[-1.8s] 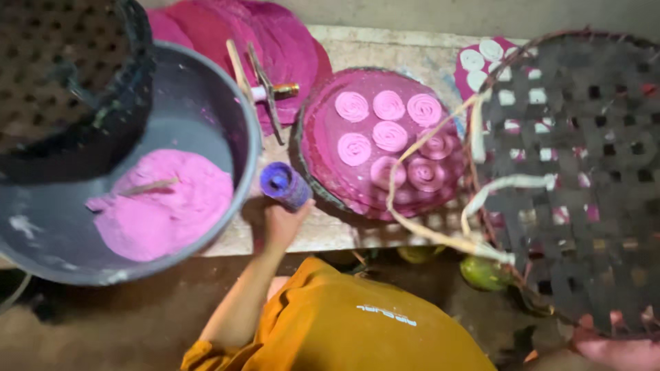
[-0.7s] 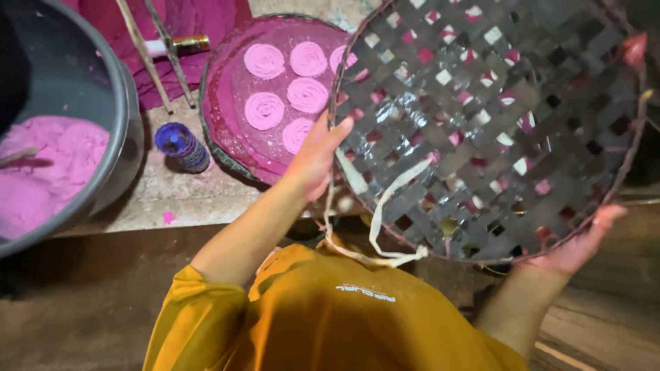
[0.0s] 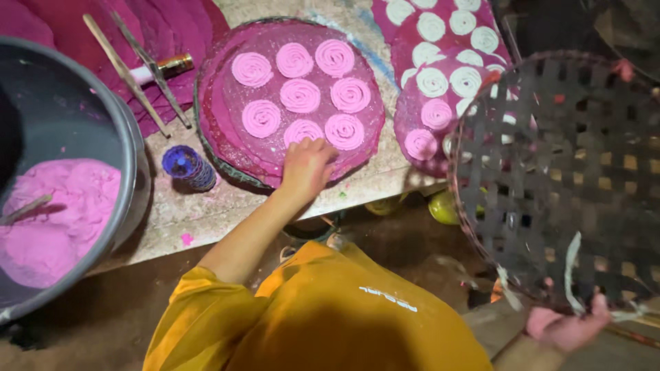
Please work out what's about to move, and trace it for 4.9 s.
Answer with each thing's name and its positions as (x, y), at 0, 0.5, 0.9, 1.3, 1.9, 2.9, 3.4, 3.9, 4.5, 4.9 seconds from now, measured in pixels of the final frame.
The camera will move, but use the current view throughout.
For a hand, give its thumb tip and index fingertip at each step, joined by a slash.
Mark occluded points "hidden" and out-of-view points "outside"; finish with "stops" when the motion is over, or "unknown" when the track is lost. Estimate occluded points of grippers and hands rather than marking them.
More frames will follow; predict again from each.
woven tray with white and red strings: (562, 185) (507, 217) (418, 209) (349, 172) (329, 48) (279, 139) stops
mesh mat with pink dough swirls: (299, 98) (303, 97) (305, 78) (338, 143) (333, 41) (284, 133) stops
blue plastic cone spacer: (180, 162) (180, 162) (180, 162) (180, 162) (180, 162) (180, 162) (172, 223) (200, 206) (194, 102) (306, 55)
magenta plastic cone spacer: hidden hidden hidden hidden hidden hidden hidden (248, 185) (217, 124) (200, 91)
grey plastic cone spacer: hidden hidden hidden hidden hidden hidden hidden (183, 208) (159, 205) (159, 205)
left hand: (336, 170)/(338, 157) (324, 164)/(325, 158) (345, 108)/(341, 97) (385, 188)/(386, 177) (213, 105)/(243, 92) (250, 233)/(241, 227) (206, 215)/(175, 200) (216, 208)/(160, 193) (210, 239)/(196, 222) unknown
right hand: (599, 299)/(596, 276) (567, 323)/(555, 307) (491, 269)/(470, 256) (408, 207)/(396, 201) (428, 107)/(424, 108) (411, 163)/(417, 139) (213, 216)/(179, 185) (242, 212)/(222, 179) (211, 120)/(195, 74) (302, 71)/(324, 34)

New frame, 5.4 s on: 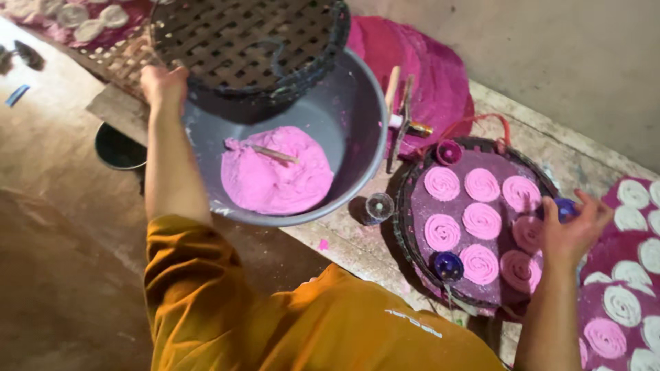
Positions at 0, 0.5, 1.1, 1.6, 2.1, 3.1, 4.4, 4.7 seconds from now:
woven tray with blue string: (250, 36) (240, 26) (524, 194) (496, 207) (495, 215) stops
mesh mat with white and two pink swirls: (624, 330) (624, 330) (624, 330) (624, 330) (624, 330) (633, 335) (559, 232) (521, 184)
left hand: (184, 69)/(166, 72) (173, 44)/(151, 30) (418, 187)/(423, 154) (403, 198)/(399, 165) (523, 247)/(549, 237) (553, 263)/(547, 246) (401, 197)/(397, 185) (372, 241)/(364, 212)
right hand: (545, 203)/(573, 199) (547, 196)/(568, 189) (594, 282)/(592, 276) (537, 268)/(544, 267) outside outside (569, 263)/(581, 259) (392, 234)/(398, 204)

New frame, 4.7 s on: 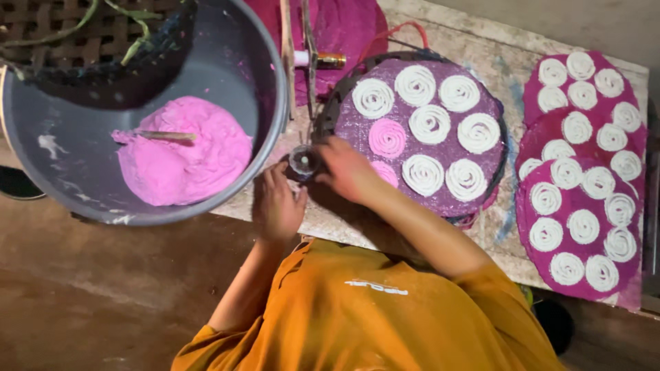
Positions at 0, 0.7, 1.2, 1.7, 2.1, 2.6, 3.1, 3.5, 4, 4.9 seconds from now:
woven tray with thick green string: (88, 26) (88, 26) (88, 26) (88, 26) outside outside (222, 0) (396, 71) (379, 99) outside
grey plastic cone spacer: (303, 161) (338, 154) (414, 61) (474, 129) (454, 141) (453, 143) (456, 137) stops
blue plastic cone spacer: hidden (301, 173) (264, 152) stops
left hand: (303, 192)/(284, 165) (313, 192)/(283, 152) (289, 247)/(292, 210) (127, 89)/(134, 68) (185, 98)/(183, 75) (187, 101)/(175, 75) (138, 47)/(112, 6) (280, 109)/(282, 81) (290, 137)/(285, 113) (194, 82)/(181, 50)
right hand: (319, 179)/(316, 146) (334, 180)/(348, 138) (393, 79)/(426, 39) (447, 146)/(488, 115) (428, 153)/(469, 133) (445, 143)/(491, 124) (497, 161)/(507, 102) (512, 156)/(507, 145) (477, 163)/(490, 148) (403, 34)/(405, 28)

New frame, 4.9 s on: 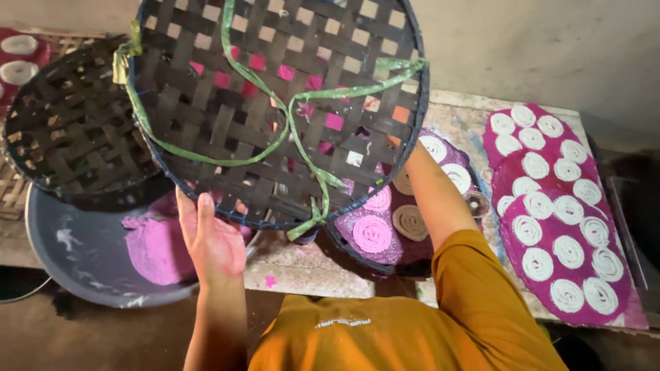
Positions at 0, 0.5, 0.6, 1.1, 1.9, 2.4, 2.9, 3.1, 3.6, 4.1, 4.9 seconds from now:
woven tray with thick green string: (278, 93) (328, 125) (357, 146) (374, 198) (393, 235) stops
magenta mesh mat with white swirls: (566, 250) (566, 250) (566, 250) (566, 250) (566, 250) (542, 245) (576, 265) (617, 278) (427, 208) (398, 222) (398, 222)
blue plastic cone spacer: (267, 236) (267, 236) (267, 236) (267, 236) (267, 236) (267, 236) (267, 236) (267, 236) (276, 244) (284, 252) (325, 271)
left hand: (207, 197)/(188, 169) (251, 202)/(236, 174) (275, 210)/(262, 183) (306, 241)/(294, 233) (489, 233)/(493, 220) (474, 216)/(459, 207) (507, 224)/(506, 218) (528, 212)/(521, 205) (338, 195)/(330, 194) (291, 270)/(271, 247) (338, 288)/(286, 248)
right hand: (367, 103)/(367, 98) (460, 114)/(445, 97) (484, 135)/(470, 116) (439, 169)/(442, 151) (602, 261)/(615, 255) (598, 280)/(604, 283) (648, 264)/(650, 265) outside (498, 160)/(498, 160) (479, 178)/(485, 169) (355, 254)/(346, 236)

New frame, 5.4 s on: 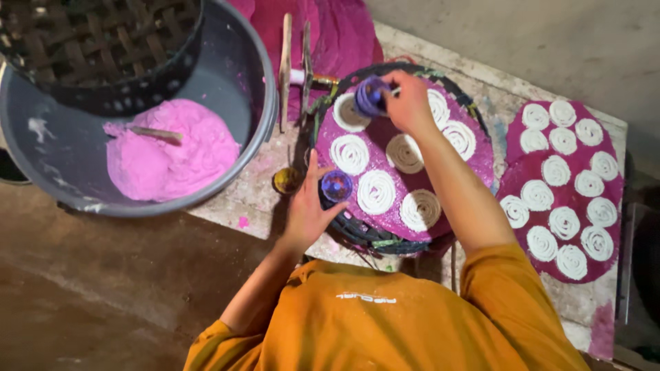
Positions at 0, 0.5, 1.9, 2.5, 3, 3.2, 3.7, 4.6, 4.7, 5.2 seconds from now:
dark woven lattice tray: (98, 31) (98, 31) (192, 39) (374, 142) (375, 127) (348, 108) (348, 108) (348, 108) (348, 108) hidden
dark red mesh mat with white swirls: (561, 216) (561, 216) (561, 216) (561, 216) (561, 216) (561, 216) (518, 194) (527, 163) (492, 143) (403, 151)
blue plastic cone spacer: (372, 96) (437, 82) (490, 153) hidden hidden hidden hidden hidden hidden hidden
blue plastic cone spacer: (336, 187) (343, 175) (343, 175) hidden hidden hidden hidden hidden hidden hidden
left hand: (347, 203)/(309, 149) (166, 156)/(130, 122) (138, 66)/(107, 24) (298, 168)/(283, 137) (337, 137)/(319, 101) (434, 167)/(449, 141) (463, 160)/(453, 154) (466, 58)/(451, 56) (415, 48)/(396, 51) (319, 163)/(307, 155)
right hand: (382, 92)/(383, 86) (448, 78)/(448, 68) (421, 80)/(414, 47) (456, 159)/(469, 159) (501, 195)/(516, 196) (542, 227)/(552, 232) (549, 233)/(552, 239) (642, 145)/(638, 149) (606, 120)/(603, 123) (483, 143)/(487, 145)

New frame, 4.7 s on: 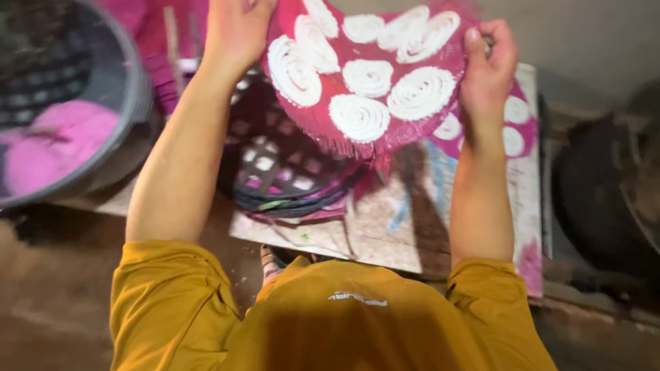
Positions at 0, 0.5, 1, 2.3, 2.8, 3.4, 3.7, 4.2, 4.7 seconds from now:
woven tray with thin green twine: outside outside outside outside outside outside outside outside (249, 82)
dark red mesh mat with white swirls: (367, 77) (306, 107) (310, 108) (310, 108) (310, 108) (310, 108) (310, 108) (310, 108) hidden
yellow plastic cone spacer: hidden hidden hidden (238, 151) (388, 38) (367, 46) stops
blue plastic cone spacer: (165, 126) (165, 126) (191, 145) (232, 118) (232, 118) (232, 118) (232, 118) (232, 118) hidden
blue plastic cone spacer: hidden hidden hidden (229, 155) (266, 172) (292, 186) (292, 186) (292, 186) hidden
left hand: outside/(260, 4) (222, 129)/(209, 124) (224, 180)/(192, 154) (239, 171)/(203, 111) (252, 192)/(250, 134) (213, 139)/(170, 90) outside/(3, 64) (103, 84)/(74, 51) (214, 144)/(181, 112)
right hand: (470, 33)/(471, 38) (392, 90)/(398, 91) (223, 159)/(214, 154) (237, 132)/(237, 125) (403, 36)/(407, 26) (407, 101)/(418, 86) (405, 113)/(414, 99) (352, 104)/(372, 71) (375, 119)/(382, 114)

